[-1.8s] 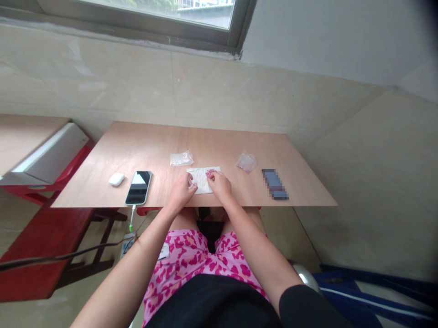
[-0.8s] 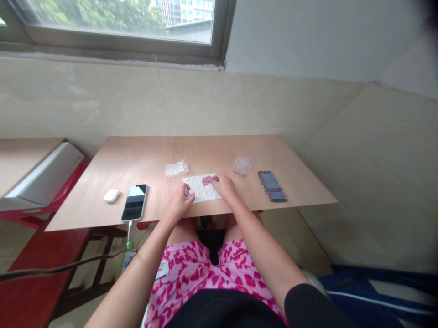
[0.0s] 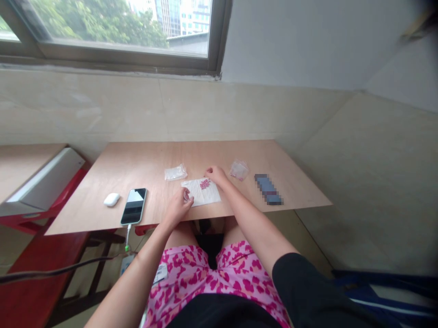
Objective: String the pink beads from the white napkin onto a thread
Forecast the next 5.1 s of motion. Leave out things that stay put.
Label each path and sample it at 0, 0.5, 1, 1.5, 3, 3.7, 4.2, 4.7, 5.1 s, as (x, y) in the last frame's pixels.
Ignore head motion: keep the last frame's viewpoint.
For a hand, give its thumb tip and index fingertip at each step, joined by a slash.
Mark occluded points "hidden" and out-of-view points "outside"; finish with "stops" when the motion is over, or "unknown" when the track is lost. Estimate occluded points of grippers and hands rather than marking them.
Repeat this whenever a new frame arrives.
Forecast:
small clear zip bag with pink beads: (186, 196) (180, 195) (181, 202) (180, 202) (184, 197) (184, 195) (182, 194) (191, 197) (213, 219)
left hand: (192, 198)/(190, 196) (189, 193)/(189, 190) (186, 195)/(190, 191) (182, 192)/(190, 187) (188, 200)/(192, 195) (188, 198)/(190, 192) (186, 196)/(187, 192) (195, 196)/(199, 194) (216, 215)/(219, 215)
right hand: (207, 174)/(206, 174) (192, 166)/(190, 165) (204, 172)/(203, 172) (211, 182)/(208, 178) (207, 179)/(206, 180) (195, 176)/(193, 179) (196, 172)/(196, 175) (198, 186)/(195, 189) (217, 212)/(216, 213)

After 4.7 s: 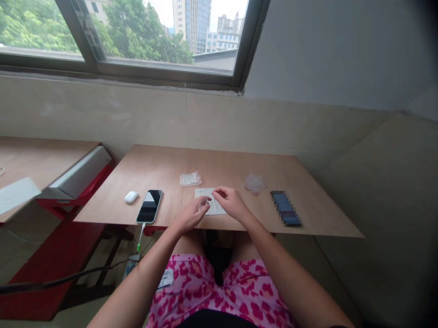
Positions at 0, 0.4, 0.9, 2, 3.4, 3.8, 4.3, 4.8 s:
small clear zip bag with pink beads: (205, 204) (223, 230) (220, 227) (224, 231) (224, 230) (225, 229) (226, 227) (226, 224)
left hand: (209, 204)/(213, 202) (229, 226)/(231, 227) (227, 224)/(225, 223) (225, 226)/(227, 228) (225, 226)/(226, 229) (225, 224)/(226, 227) (224, 221)/(225, 224) (221, 219)/(221, 221)
right hand: (213, 194)/(210, 197) (230, 224)/(229, 225) (232, 226)/(234, 231) (231, 227)/(228, 230) (232, 226)/(230, 228) (233, 225)/(231, 227) (233, 223)/(232, 226) (238, 219)/(237, 223)

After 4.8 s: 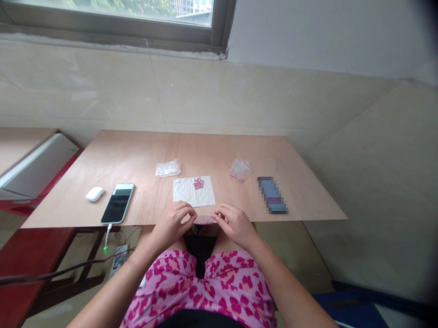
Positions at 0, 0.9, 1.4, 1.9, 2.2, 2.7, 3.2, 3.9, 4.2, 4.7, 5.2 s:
small clear zip bag with pink beads: (204, 220) (201, 217) (201, 226) (241, 167) (240, 171) stops
small clear zip bag: hidden hidden hidden hidden hidden (172, 165) (173, 161) (202, 226) (198, 223) (199, 239) (195, 234)
left hand: (195, 217)/(195, 219) (193, 211)/(194, 215) (195, 212)/(196, 211) (195, 213)/(196, 211) (188, 207)/(189, 205) (176, 171)/(172, 158) (181, 164)/(177, 157) (208, 233)/(207, 222) (206, 229)/(203, 213) (201, 242)/(206, 234) (195, 237)/(199, 231)
right hand: (214, 216)/(214, 220) (213, 218)/(211, 228) (207, 222)/(205, 224) (245, 170)/(248, 169) (242, 187)/(243, 183) (218, 216)/(214, 216) (220, 216)/(215, 216) (208, 236)/(204, 234) (206, 228)/(202, 230) (192, 261)/(192, 249) (195, 262)/(188, 242)

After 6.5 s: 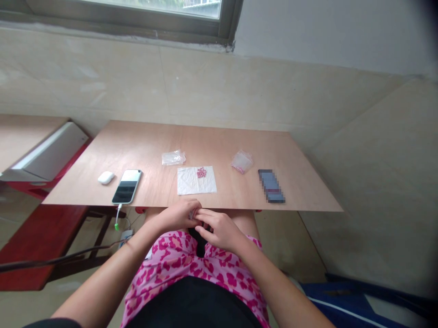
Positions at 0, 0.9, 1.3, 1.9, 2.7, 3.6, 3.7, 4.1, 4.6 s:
small clear zip bag: (195, 216) (196, 212) (195, 210) (185, 194) (180, 186) (173, 189) stops
left hand: (197, 223)/(197, 218) (199, 217)/(200, 211) (198, 215)/(199, 208) (187, 197)/(191, 194) (185, 188)/(186, 185) (172, 172)/(176, 172) (171, 172)/(176, 172) (174, 174)/(178, 178) (175, 175)/(180, 176)
right hand: (198, 229)/(191, 219) (200, 227)/(190, 214) (203, 217)/(196, 217) (207, 180)/(206, 178) (194, 174)/(192, 174) (172, 202)/(174, 205) (173, 202)/(176, 205) (175, 205)/(177, 208) (176, 206)/(178, 208)

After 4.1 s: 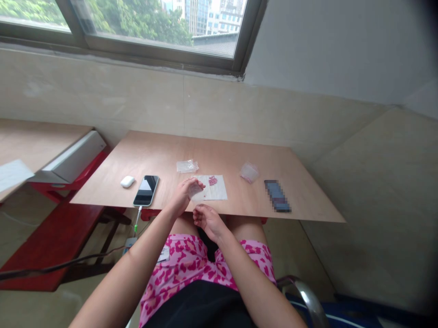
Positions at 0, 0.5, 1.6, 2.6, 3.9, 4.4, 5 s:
left hand: (198, 179)/(200, 183) (200, 180)/(202, 181) (199, 193)/(197, 190) (201, 193)/(198, 190) (200, 192)/(196, 189) (199, 189)/(195, 187) (192, 177)/(193, 179)
right hand: (196, 207)/(197, 211) (198, 208)/(198, 211) (217, 185)/(215, 183) (208, 180)/(206, 181) (212, 184)/(211, 184) (207, 182)/(206, 183) (207, 185)/(204, 185)

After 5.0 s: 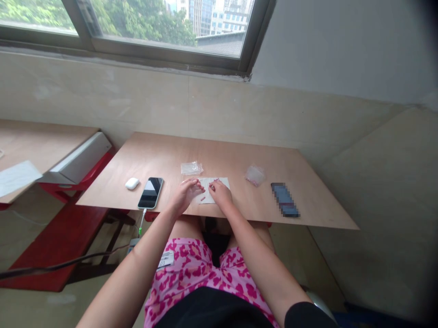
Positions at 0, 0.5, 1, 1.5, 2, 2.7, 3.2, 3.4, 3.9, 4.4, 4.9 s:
left hand: (198, 181)/(198, 182) (207, 189)/(207, 187) (205, 187)/(203, 185) (203, 185)/(201, 184) (207, 189)/(206, 186) (205, 187)/(203, 184) (206, 187)/(204, 184) (207, 189)/(205, 187) (210, 193)/(208, 189) stops
right hand: (211, 188)/(209, 188) (201, 183)/(199, 182) (215, 186)/(213, 186) (211, 184)/(209, 184) (205, 176)/(203, 178) (221, 187)/(220, 185) (222, 188)/(221, 188) (222, 190)/(220, 191) (206, 185)/(204, 184) (219, 176)/(217, 176) (222, 185)/(222, 185)

